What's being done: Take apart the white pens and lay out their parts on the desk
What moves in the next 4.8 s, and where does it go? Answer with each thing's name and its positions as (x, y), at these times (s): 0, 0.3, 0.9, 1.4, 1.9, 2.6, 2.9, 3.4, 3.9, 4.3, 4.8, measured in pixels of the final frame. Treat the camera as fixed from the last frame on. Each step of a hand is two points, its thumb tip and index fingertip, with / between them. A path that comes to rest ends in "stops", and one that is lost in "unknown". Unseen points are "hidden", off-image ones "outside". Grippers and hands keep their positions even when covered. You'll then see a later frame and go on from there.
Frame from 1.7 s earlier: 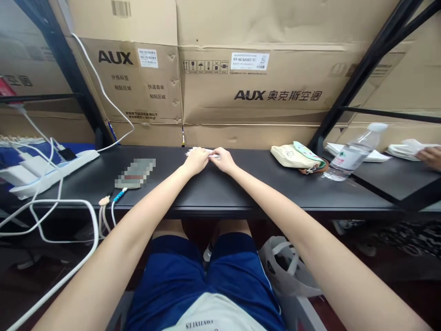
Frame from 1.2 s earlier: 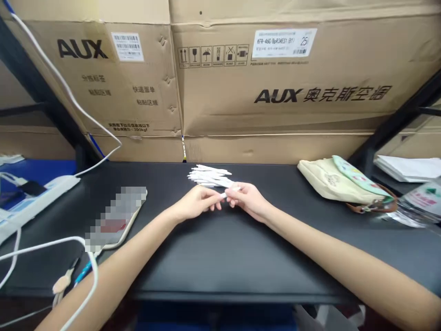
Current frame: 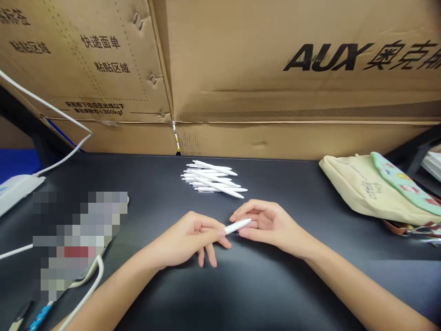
white pen (barrel with clip): (229, 229) (232, 229) (231, 232) (207, 254) (199, 254) (208, 230) (210, 233) (209, 232) (209, 245) (191, 239) (172, 232)
white pen tip section: hidden hidden hidden (249, 225) (258, 209) (253, 195) (251, 215) (253, 219) (247, 215) stops
black ink refill: hidden hidden hidden hidden (232, 228) (229, 217) (226, 224) (226, 223) (233, 233) (228, 233) (230, 230)
left hand: (233, 235)/(236, 243) (235, 235)/(236, 226) (237, 238)/(240, 233) (236, 239)/(242, 243) (228, 234)/(237, 232) (229, 225)/(236, 215) (228, 229)/(237, 223) (227, 229)/(238, 222) (230, 240)/(247, 234) (228, 236)/(229, 232) (220, 232)/(224, 234)
right hand: (242, 235)/(238, 225) (241, 235)/(236, 227) (241, 231)/(239, 225) (251, 229)/(249, 216) (258, 203)/(260, 200) (258, 203)/(264, 202) (256, 218)/(253, 217) (257, 222)/(250, 222) (242, 236)/(240, 234) (245, 235)/(243, 232) (242, 232)/(238, 235)

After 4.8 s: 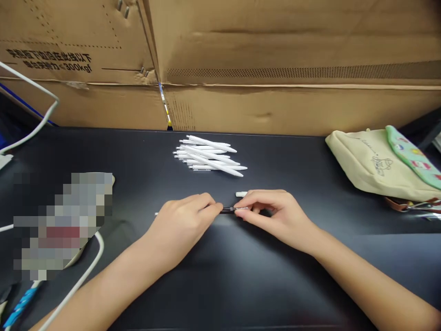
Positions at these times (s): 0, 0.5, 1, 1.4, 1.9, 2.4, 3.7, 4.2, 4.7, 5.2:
white pen (barrel with clip): (158, 214) (147, 216) (163, 200) (181, 182) (200, 176) (168, 183) (151, 186) (159, 181) (151, 181) (151, 181)
white pen (barrel with clip): (220, 166) (220, 166) (220, 166) (220, 166) (220, 166) (220, 166) (220, 166) (220, 166) (219, 159) (233, 225)
black ink refill: (225, 210) (209, 201) (199, 201) stops
small white pen plunger: hidden hidden hidden hidden (236, 220) (226, 214) (220, 222) (224, 221) stops
left hand: (214, 212)/(219, 214) (201, 200)/(206, 195) (195, 199)/(221, 172) (213, 202)/(228, 194) (223, 204)/(226, 191) (162, 185)/(169, 168) (196, 217)/(203, 208) (148, 183)/(160, 184) (146, 192)/(126, 154) (227, 232)/(234, 250)
right hand: (238, 213)/(234, 215) (245, 211)/(238, 216) (247, 209)/(246, 209) (247, 186)/(218, 212) (238, 208)/(225, 207) (230, 221)/(220, 215) (227, 228)/(220, 232) (228, 180)/(227, 173) (242, 178)/(241, 180) (244, 223)/(249, 225)

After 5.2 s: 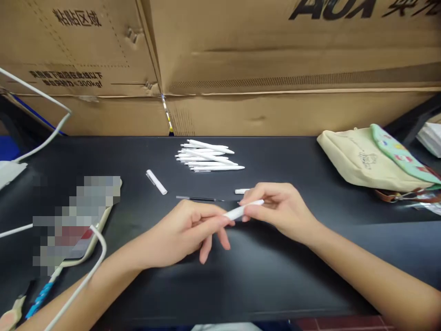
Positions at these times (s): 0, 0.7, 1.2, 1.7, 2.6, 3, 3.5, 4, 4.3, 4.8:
white pen (barrel with clip): (233, 214) (232, 222) (231, 220) (217, 220) (203, 199) (217, 217) (191, 222) (207, 221) (169, 190) (202, 188)
white pen tip section: hidden hidden hidden (249, 197) (247, 195) (241, 192) stops
black ink refill: hidden hidden hidden (228, 213) (214, 188) (230, 210) (209, 179) (238, 209) (231, 173) (214, 204)
left hand: (228, 220)/(234, 238) (231, 222)/(233, 247) (231, 221)/(233, 244) (228, 217)/(239, 205) (213, 195)/(221, 183) (222, 217)/(239, 211) (212, 187)/(210, 182) (229, 218)/(231, 219) (174, 165)/(180, 164) (212, 190)/(205, 184)
right hand: (242, 211)/(247, 214) (244, 219)/(241, 220) (241, 211)/(242, 217) (250, 190)/(252, 184) (254, 197)/(252, 198) (248, 210)/(240, 207) (249, 207)/(250, 218) (254, 203)/(255, 207) (258, 187)/(260, 188) (233, 204)/(231, 213)

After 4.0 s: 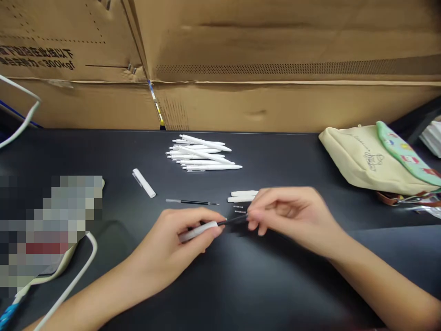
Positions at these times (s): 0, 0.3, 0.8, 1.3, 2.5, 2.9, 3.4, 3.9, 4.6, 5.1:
white pen (barrel with clip): (198, 231) (155, 196) (193, 193) (188, 192) (176, 197) (132, 196) (135, 193) stops
black ink refill: (234, 220) (226, 178) (207, 211) hidden (202, 225) stops
small white pen plunger: hidden hidden hidden hidden hidden (239, 217) (230, 240) (222, 237) (223, 233) (223, 233)
left hand: (223, 231)/(226, 230) (158, 168)/(166, 166) (203, 200)/(196, 191) (211, 221)/(222, 220) (169, 209)/(186, 208) (135, 209)/(145, 204) (204, 253)/(218, 261) (185, 234)/(191, 233) (187, 225)/(195, 223) (199, 228)/(212, 230)
right hand: (252, 215)/(253, 219) (257, 195)/(259, 196) (228, 211)/(225, 220) (232, 201)/(213, 216) (232, 222)/(227, 216) (236, 212)/(244, 220) (221, 256)/(219, 251) (229, 244)/(223, 244) (244, 180)/(240, 179) (224, 162)/(223, 167)

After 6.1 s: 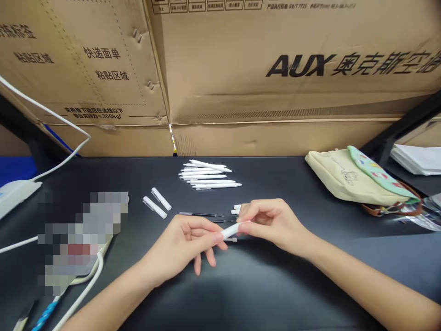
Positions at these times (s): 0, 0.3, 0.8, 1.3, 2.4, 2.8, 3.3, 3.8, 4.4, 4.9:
white pen (barrel with clip): (228, 233) (227, 236) (228, 244) (229, 242) (210, 235) (210, 236) (208, 238) (205, 225) (200, 229) (194, 260)
white pen tip section: hidden hidden hidden hidden (245, 208) (246, 207) (257, 194) (247, 198) (236, 213) (245, 195)
black ink refill: hidden hidden hidden hidden (224, 225) (223, 225) (224, 226) (216, 210) (210, 210) (217, 259)
left hand: (226, 235)/(229, 239) (228, 240)/(227, 238) (230, 248)/(234, 243) (230, 242)/(229, 234) (220, 229)/(230, 222) (219, 231)/(228, 217) (219, 230)/(231, 222) (215, 216)/(221, 214) (228, 223)/(225, 228) (216, 278)/(219, 259)
right hand: (240, 230)/(242, 229) (237, 238)/(233, 234) (238, 245)/(236, 246) (239, 239)/(240, 238) (247, 203)/(251, 202) (248, 201)/(252, 200) (261, 183)/(265, 188) (250, 189)/(255, 193) (237, 203)/(241, 207) (253, 198)/(256, 196)

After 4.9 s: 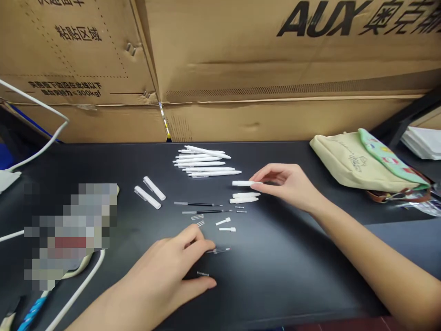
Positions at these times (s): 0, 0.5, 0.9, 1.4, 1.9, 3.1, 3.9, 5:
white pen (barrel with clip): (189, 253) (178, 252) (165, 261) (224, 229) (194, 202) (192, 208) (192, 208) (145, 173)
black ink refill: (214, 251) (198, 250) (182, 257) (255, 229) (212, 191) (209, 198) (209, 199) (213, 184)
small metal spring: (203, 274) (203, 274) (203, 274) (203, 274) (203, 274) (240, 220) (243, 218) (245, 218)
left hand: (213, 271)/(215, 251) (196, 253)/(191, 250) (175, 262)/(180, 260) (241, 234)/(236, 238) (207, 202)/(212, 197) (199, 210)/(209, 199) (199, 210)/(208, 200) (151, 167)/(150, 147)
right hand: (253, 186)/(256, 184) (247, 191)/(248, 190) (250, 188)/(249, 191) (250, 187)/(250, 190) (266, 227)/(264, 227) (246, 220)/(239, 225) (247, 213)/(244, 214) (237, 188)/(239, 189)

